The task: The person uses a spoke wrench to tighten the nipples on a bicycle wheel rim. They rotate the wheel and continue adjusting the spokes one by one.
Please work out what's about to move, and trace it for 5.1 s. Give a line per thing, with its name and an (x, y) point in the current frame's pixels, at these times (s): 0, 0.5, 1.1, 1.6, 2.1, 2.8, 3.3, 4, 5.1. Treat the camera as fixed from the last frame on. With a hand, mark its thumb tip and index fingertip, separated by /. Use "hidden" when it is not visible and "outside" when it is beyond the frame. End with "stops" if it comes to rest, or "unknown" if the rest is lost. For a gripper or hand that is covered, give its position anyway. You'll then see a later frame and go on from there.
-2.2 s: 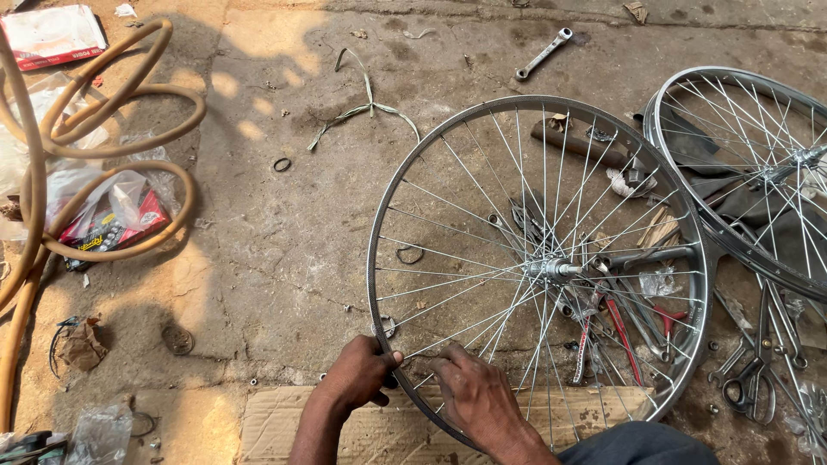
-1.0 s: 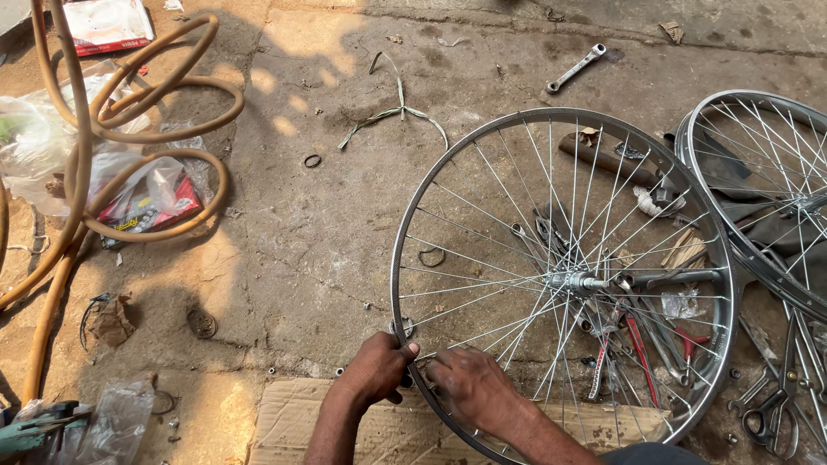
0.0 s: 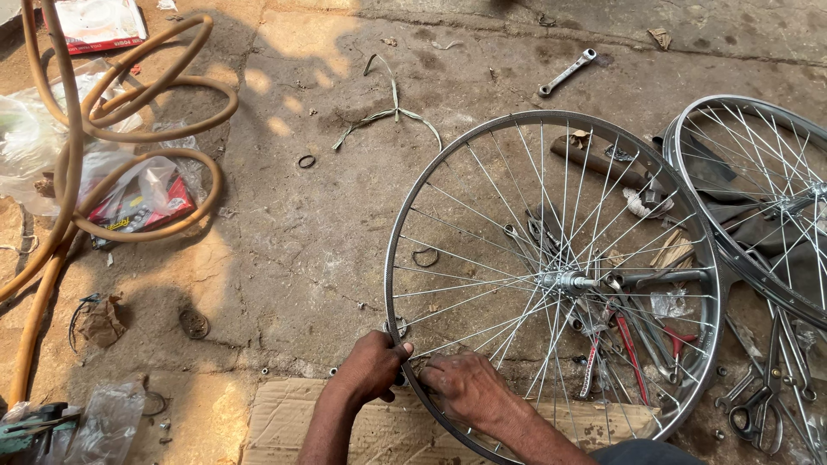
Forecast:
small round metal spoke wrench: hidden hidden hidden hidden (431, 349) (419, 339) (419, 331) (419, 321) (412, 302)
left hand: (409, 344)/(402, 363) (410, 343)/(402, 362) (405, 332)/(402, 355) (415, 330)/(410, 357) (418, 334)/(416, 351) (413, 325)/(412, 346) (406, 323)/(399, 348) (402, 316)/(399, 339) (389, 298)/(389, 291)
right hand: (451, 377)/(425, 377) (439, 378)/(429, 379) (426, 362)/(425, 350) (432, 358)/(429, 350) (446, 352)/(431, 341) (425, 353)/(426, 355) (456, 347)/(447, 330) (435, 328)/(429, 328) (418, 303)/(407, 287)

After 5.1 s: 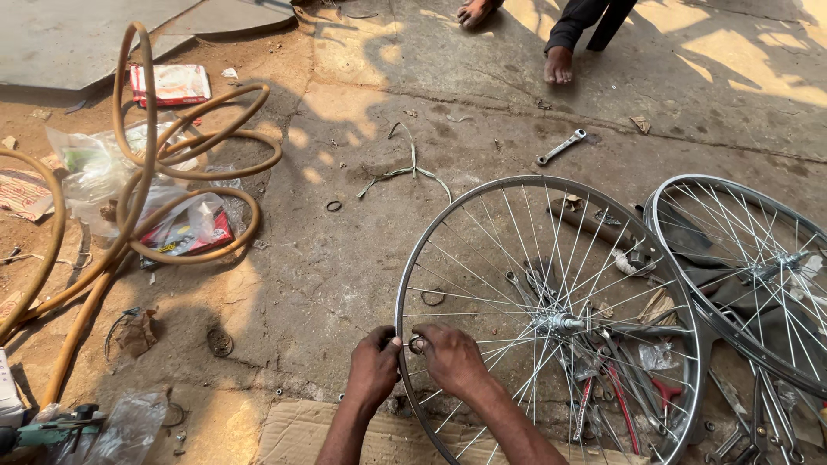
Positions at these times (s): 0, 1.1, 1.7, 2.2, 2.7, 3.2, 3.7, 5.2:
small round metal spoke wrench: (417, 344) (420, 349) (420, 348) (437, 360) (416, 354) (414, 361) (409, 367) (446, 353)
left hand: (398, 336)/(397, 331) (404, 336)/(401, 342) (402, 337)/(401, 348) (396, 333)/(394, 337) (401, 336)/(401, 346) (400, 337)/(402, 358) (394, 340)/(393, 362) (407, 340)/(406, 348)
right hand: (423, 345)/(414, 329) (421, 363)/(422, 358) (419, 362)/(420, 353) (445, 376)/(437, 359) (426, 358)/(419, 348) (445, 371)/(435, 368) (423, 386)/(412, 364) (445, 356)/(445, 353)

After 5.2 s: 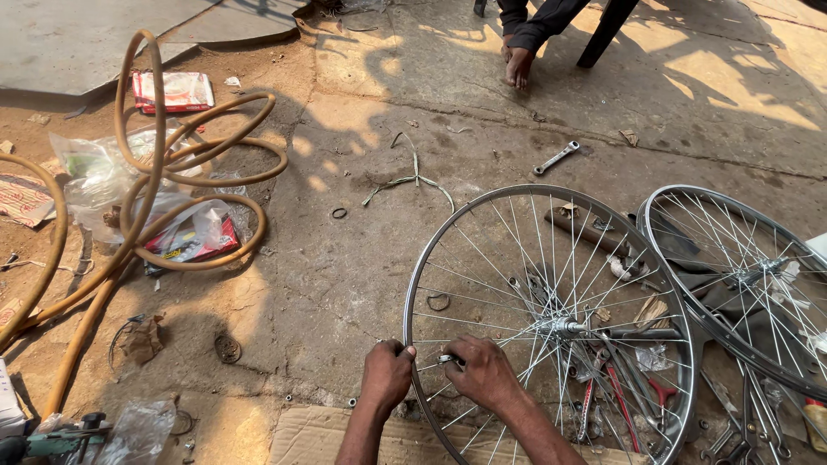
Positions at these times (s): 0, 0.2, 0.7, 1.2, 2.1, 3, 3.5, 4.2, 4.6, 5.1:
small round metal spoke wrench: (448, 359) (435, 367) (443, 350) (415, 374) (419, 380) (418, 379) (418, 378) (454, 386) (423, 375) (429, 377)
left hand: (411, 347)/(408, 354) (411, 347)/(408, 356) (402, 335)/(399, 336) (399, 344)/(392, 345) (403, 346)/(397, 348) (402, 348)/(393, 348) (401, 349)/(393, 351) (411, 352)/(407, 364) (401, 337)/(404, 353) (407, 337)/(403, 348)
right hand: (447, 362)/(447, 358) (434, 375)/(434, 362) (442, 370)/(441, 356) (419, 380)/(414, 370) (422, 384)/(420, 359) (422, 391)/(418, 385) (421, 391)/(418, 385) (458, 387)/(455, 385) (445, 375)/(433, 372) (432, 389)/(420, 372)

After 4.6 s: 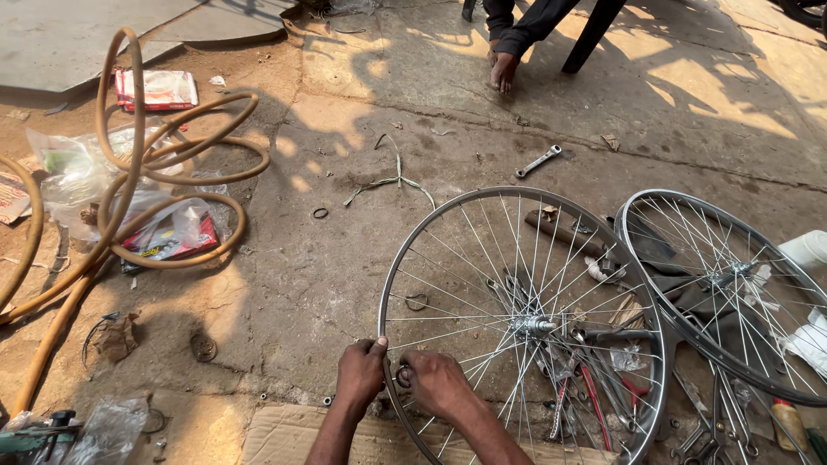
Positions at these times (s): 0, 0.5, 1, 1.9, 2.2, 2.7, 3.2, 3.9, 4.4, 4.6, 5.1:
small round metal spoke wrench: (404, 376) (410, 377) (409, 379) (399, 377) (416, 361) (395, 381) stops
right hand: (426, 376)/(414, 372) (413, 389)/(401, 372) (440, 380)/(424, 367) (410, 385)/(404, 375) (417, 375)/(420, 366) (400, 385)/(401, 387) (397, 405)/(393, 371) (407, 403)/(398, 384) (405, 401)/(397, 383) (396, 391)/(394, 369) (397, 401)/(396, 387)

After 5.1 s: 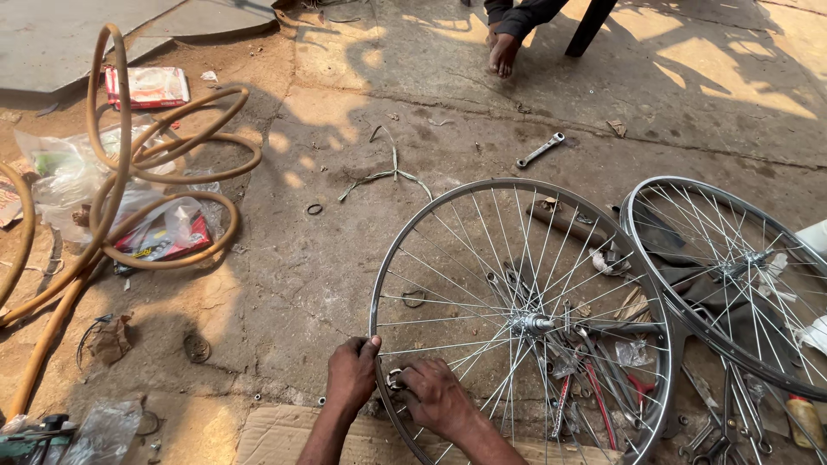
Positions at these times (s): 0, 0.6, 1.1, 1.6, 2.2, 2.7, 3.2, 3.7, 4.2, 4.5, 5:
small round metal spoke wrench: (395, 380) (391, 382) (418, 362) (392, 356) (402, 347) (413, 360) (396, 366) (398, 367) (399, 366) (397, 365) (422, 348)
right hand: (397, 398)/(396, 385) (417, 385)/(410, 379) (421, 370)/(419, 361) (397, 365)/(393, 356) (405, 358)/(406, 356) (417, 371)/(413, 361) (399, 377)/(395, 370) (410, 379)/(399, 370) (414, 375)/(404, 368) (423, 358)/(415, 355) (422, 362)/(419, 348)

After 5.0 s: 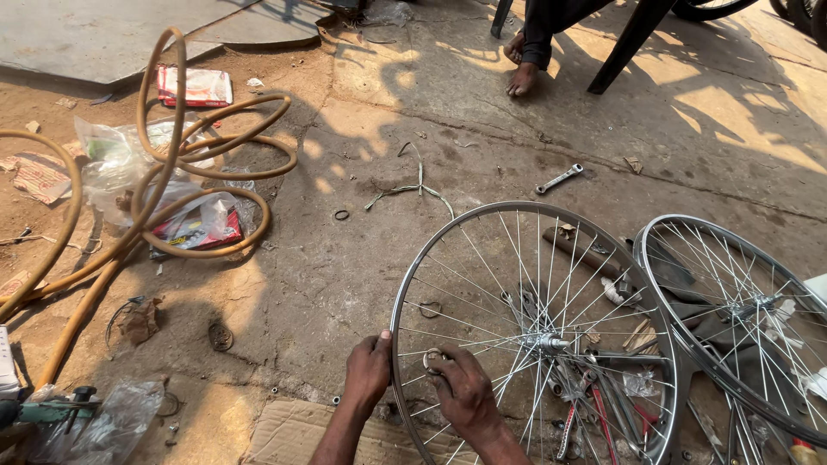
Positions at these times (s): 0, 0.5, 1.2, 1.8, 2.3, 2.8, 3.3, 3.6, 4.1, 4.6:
small round metal spoke wrench: (433, 360) (402, 373) (401, 381) (396, 381) (396, 380) (396, 381) (412, 356) (429, 372) (412, 381) (410, 374)
left hand: (385, 336)/(390, 349) (384, 340)/(388, 364) (383, 344)/(387, 370) (381, 344)/(383, 370) (385, 344)/(385, 367) (388, 342)/(388, 367) (400, 358)/(394, 368) (390, 344)/(392, 362) (396, 341)/(395, 366) (398, 340)/(395, 352)
right hand: (432, 375)/(430, 360) (411, 376)/(404, 370) (418, 374)/(407, 364) (401, 393)/(406, 386) (423, 375)/(415, 375) (426, 378)/(418, 372) (424, 357)/(414, 350) (443, 376)/(431, 365) (424, 379)/(417, 355) (413, 372)/(416, 362)

